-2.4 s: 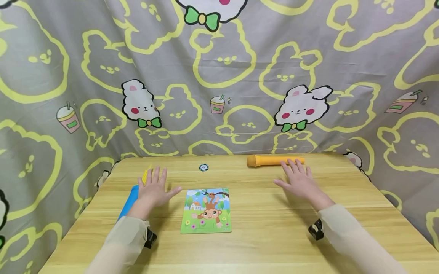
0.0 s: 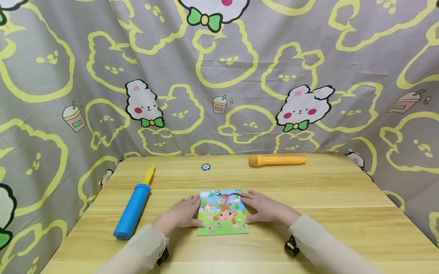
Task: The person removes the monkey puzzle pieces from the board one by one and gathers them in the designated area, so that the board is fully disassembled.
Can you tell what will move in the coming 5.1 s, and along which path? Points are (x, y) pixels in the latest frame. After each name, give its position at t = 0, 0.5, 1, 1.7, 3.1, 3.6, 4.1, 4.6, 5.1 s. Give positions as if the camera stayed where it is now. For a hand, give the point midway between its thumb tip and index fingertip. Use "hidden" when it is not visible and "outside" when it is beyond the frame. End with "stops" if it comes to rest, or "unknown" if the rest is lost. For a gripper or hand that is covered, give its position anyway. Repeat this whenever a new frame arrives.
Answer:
monkey puzzle board: (222, 212) (239, 215) (244, 216) stops
puzzle piece with sky and leaves: (209, 199) (225, 200) (228, 201) (229, 201) (229, 200) (227, 199) (257, 185) (278, 185) (278, 186)
puzzle piece with branch and monkey tail: (222, 198) (238, 200) (241, 201) hidden hidden hidden (241, 200) stops
puzzle piece with curved branch: (235, 199) (251, 201) (255, 201) hidden hidden hidden (255, 201) stops
puzzle piece with house: (209, 211) (226, 213) (230, 214) stops
puzzle piece with monkey face: (224, 212) (241, 215) (245, 216) stops
left hand: (203, 214) (219, 217) (224, 215) (224, 209) unknown
right hand: (243, 211) (260, 214) (261, 210) (228, 204) (226, 204) (232, 195) (263, 182) (283, 182) (282, 183)

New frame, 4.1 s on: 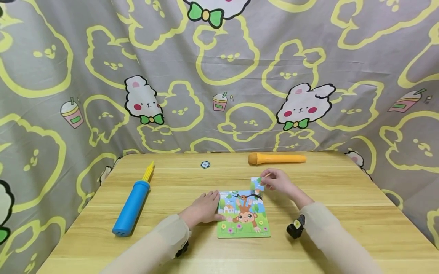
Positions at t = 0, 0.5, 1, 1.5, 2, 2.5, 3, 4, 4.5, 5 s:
puzzle piece with sky and leaves: (257, 183) (278, 184) stops
right hand: (262, 180) (283, 180) (282, 181) (282, 181) (262, 180) (238, 198) (235, 204) (235, 204) (239, 196) (246, 192)

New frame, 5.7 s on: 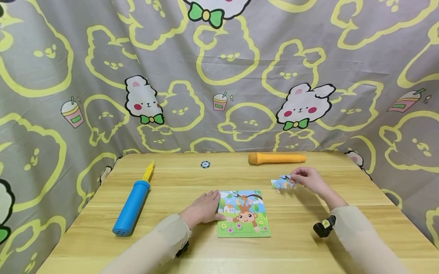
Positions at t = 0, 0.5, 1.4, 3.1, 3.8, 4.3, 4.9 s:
puzzle piece with branch and monkey tail: (288, 182) (305, 183) stops
right hand: (293, 176) (312, 178) (312, 182) (250, 204) (251, 207) (250, 202) (250, 197)

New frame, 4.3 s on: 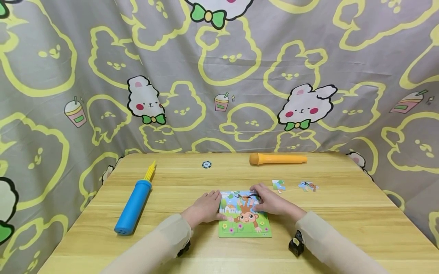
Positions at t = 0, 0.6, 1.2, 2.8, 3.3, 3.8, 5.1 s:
puzzle piece with curved branch: (255, 198) (255, 197) (267, 184) hidden hidden (338, 187) (338, 187)
right hand: (251, 202) (252, 198) (272, 183) unknown

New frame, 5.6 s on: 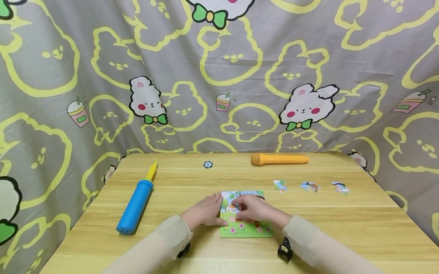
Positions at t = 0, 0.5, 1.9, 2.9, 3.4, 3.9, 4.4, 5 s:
puzzle piece with house: (231, 212) (231, 211) (251, 200) (290, 210) stops
right hand: (233, 212) (233, 215) (255, 197) (292, 206) (291, 205) (282, 197) (257, 204) (246, 211)

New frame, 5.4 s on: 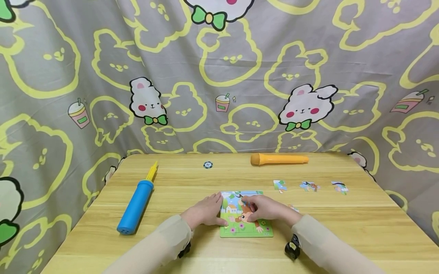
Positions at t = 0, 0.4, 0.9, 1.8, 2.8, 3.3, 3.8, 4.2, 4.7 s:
puzzle piece with monkey face: (246, 212) (246, 212) (246, 210) (252, 207) (321, 212) stops
right hand: (244, 210) (243, 211) (244, 207) (260, 205) (327, 214) (328, 211) (326, 206) (304, 197) (270, 207)

